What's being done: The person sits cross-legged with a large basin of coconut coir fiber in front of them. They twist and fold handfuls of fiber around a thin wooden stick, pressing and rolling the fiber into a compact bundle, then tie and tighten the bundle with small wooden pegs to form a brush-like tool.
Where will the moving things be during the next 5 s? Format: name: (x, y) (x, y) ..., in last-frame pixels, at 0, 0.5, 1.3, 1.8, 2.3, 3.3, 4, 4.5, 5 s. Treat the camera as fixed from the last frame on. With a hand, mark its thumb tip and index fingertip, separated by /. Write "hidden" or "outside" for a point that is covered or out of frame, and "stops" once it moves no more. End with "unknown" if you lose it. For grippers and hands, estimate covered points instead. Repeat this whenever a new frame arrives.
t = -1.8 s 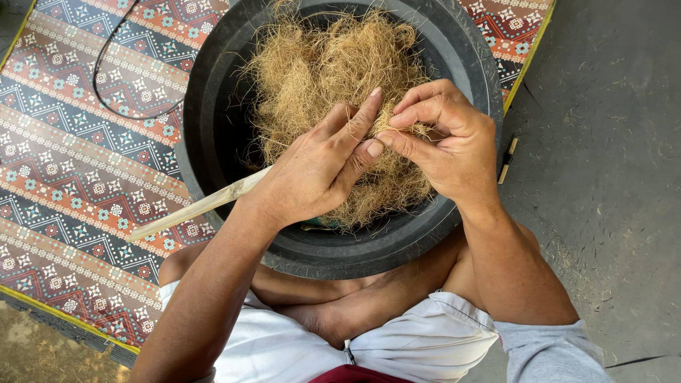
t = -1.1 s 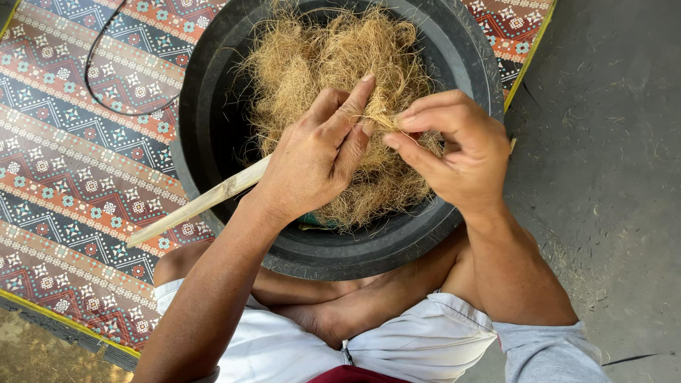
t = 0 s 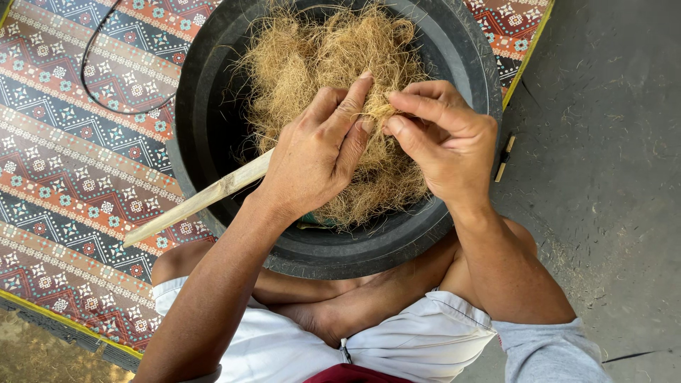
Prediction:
long wooden stick with coir fiber bundle: (253, 170) (249, 170) (214, 183) (207, 185) (212, 183) (210, 186) (223, 182) (250, 170) (242, 169)
left hand: (367, 125)/(366, 71) (367, 122)/(368, 69) (362, 135)/(367, 123) (360, 124)/(369, 118) (360, 126)/(356, 135) (359, 144)/(363, 99) (381, 188)/(373, 68) (351, 145)/(361, 97) (351, 146)/(342, 139)
right hand: (393, 123)/(396, 100) (385, 111)/(389, 97) (370, 134)/(377, 110) (368, 131)/(365, 105) (367, 127)/(369, 104) (363, 157)/(355, 131) (358, 149)/(349, 134) (356, 148)/(357, 137) (351, 145)/(350, 124)

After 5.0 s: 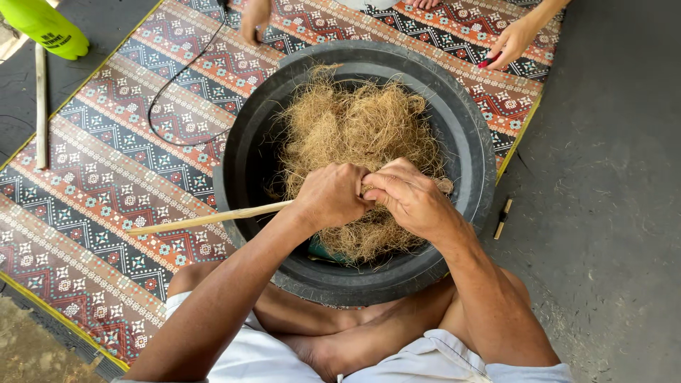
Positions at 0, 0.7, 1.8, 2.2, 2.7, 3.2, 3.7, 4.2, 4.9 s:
long wooden stick with coir fiber bundle: (270, 207) (264, 213) (247, 230) (246, 233) (244, 230) (250, 227) (274, 219) (271, 220) (359, 171)
left hand: (366, 199)/(359, 192) (365, 200)/(348, 206) (366, 210)/(349, 218) (365, 209)/(347, 219) (363, 202)/(346, 213) (382, 223)/(370, 129) (368, 187)/(361, 171) (367, 197)/(351, 204) (364, 190)/(348, 201)
right hand: (366, 197)/(367, 179) (364, 198)/(364, 179) (369, 201)/(364, 187) (370, 198)/(364, 179) (366, 193)/(362, 178) (367, 185)/(365, 175) (367, 189)/(367, 178) (365, 192)/(365, 167) (368, 179)/(368, 168)

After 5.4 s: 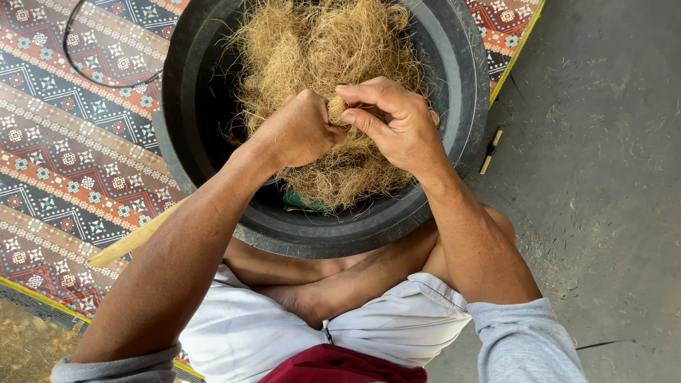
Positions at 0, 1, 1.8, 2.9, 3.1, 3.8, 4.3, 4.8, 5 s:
long wooden stick with coir fiber bundle: (335, 110) (330, 111) (333, 114) (327, 119) (325, 118) (313, 109) (311, 103) (291, 71) (282, 62)
small wooden peg wound with black thread: (491, 151) (491, 151) (491, 151) (491, 151) (491, 151) (491, 151) (491, 151) (504, 131) (547, 74)
left hand: (338, 136)/(319, 149) (368, 148)/(329, 84) (347, 138)/(321, 154) (342, 139)/(311, 156) (346, 138)/(319, 155) (333, 123)/(328, 126) (337, 114)/(325, 128) (316, 84)/(299, 100) (309, 75)/(292, 91)
right hand: (346, 118)/(342, 94) (346, 114)/(340, 101) (351, 109)/(341, 100) (341, 123)/(340, 116) (341, 121)/(337, 114) (366, 95)/(362, 78) (488, 130)/(514, 128) (492, 122)/(500, 122) (543, 49)/(560, 44)

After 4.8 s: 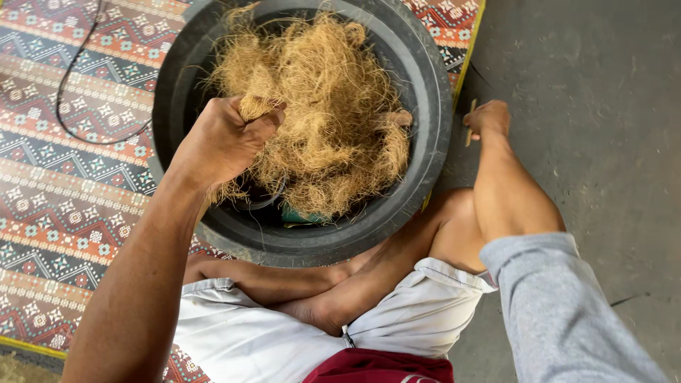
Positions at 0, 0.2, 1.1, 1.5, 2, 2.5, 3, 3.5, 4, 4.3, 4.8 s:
long wooden stick with coir fiber bundle: (255, 106) (246, 100) (244, 75) (253, 74) (231, 83) (259, 96) (302, 121) (309, 127) (283, 120) (265, 118) (268, 116)
small wooden peg wound with black thread: (470, 121) (492, 64) (301, 123) (284, 149) (302, 157) (319, 127) (337, 102) (336, 99) (342, 90) (358, 105) (365, 107)
left hand: (280, 114)/(268, 131) (272, 106)/(261, 123) (274, 88)/(259, 114) (280, 88)/(274, 121) (257, 96)/(219, 137) (283, 108)/(259, 146) (315, 140)/(317, 148) (328, 145)/(293, 169) (300, 136)/(262, 167) (288, 131)/(256, 164) (292, 131)/(254, 164)
right hand: (458, 116)/(466, 114) (485, 42)/(499, 36) (274, 128)/(269, 129) (261, 150)/(264, 148) (294, 176)/(299, 151) (321, 137)/(313, 135) (332, 110)/(325, 107) (327, 109)/(321, 107) (331, 93)/(327, 117) (352, 76)/(347, 107) (332, 116)/(332, 115)

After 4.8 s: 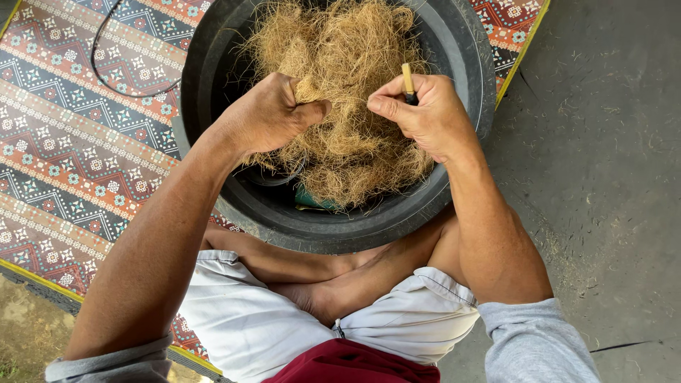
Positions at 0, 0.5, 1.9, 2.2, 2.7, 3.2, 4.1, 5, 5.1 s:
long wooden stick with coir fiber bundle: (308, 90) (286, 61) (267, 39) (274, 45) (162, 157) (181, 154) (175, 169) (271, 71) (260, 65)
small wooden peg wound with black thread: (411, 96) (441, 106) (424, 24) (430, 27) (354, 106) (369, 93) (353, 165) (345, 84) (332, 108)
left hand: (329, 110)/(285, 138) (313, 83)/(301, 109) (307, 63)/(253, 97) (314, 67)/(269, 98) (304, 84)/(280, 102) (332, 160)/(313, 150) (331, 173)/(313, 172) (288, 98)/(244, 121) (282, 92)/(248, 117)
right hand: (373, 101)/(372, 100) (401, 120)/(402, 118) (372, 21)/(385, 29) (377, 24)/(392, 32) (333, 119)/(337, 113) (326, 115)/(366, 106) (301, 172)/(351, 160) (314, 90)/(337, 117) (300, 108)/(331, 128)

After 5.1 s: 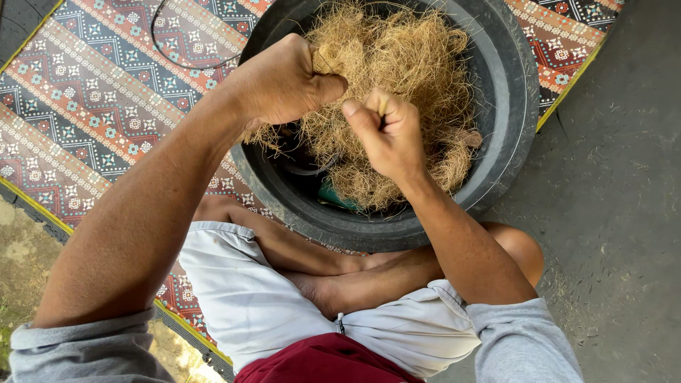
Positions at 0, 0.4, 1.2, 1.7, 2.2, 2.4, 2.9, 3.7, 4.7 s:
long wooden stick with coir fiber bundle: (325, 60) (328, 63) (341, 80) (370, 96) (372, 96) (370, 99) (368, 118) (365, 115) (371, 120)
small wooden peg wound with black thread: (381, 113) (373, 134) (413, 168) (436, 125) (436, 117) (435, 116) (430, 109) (433, 127) (430, 123)
left hand: (338, 88)/(302, 106) (337, 88)/(318, 96) (369, 115)/(356, 119) (379, 131)/(344, 132) (406, 150)/(376, 135) (393, 142)/(332, 132) (390, 152)/(330, 147) (390, 162)/(341, 142) (375, 138)/(362, 132)
right hand: (352, 106)/(376, 131) (342, 121)/(376, 141) (377, 127)/(403, 158) (381, 105)/(392, 91) (391, 102)/(397, 96) (392, 104)/(397, 99) (389, 119)/(395, 112) (380, 125)/(387, 111) (387, 135)/(387, 121)

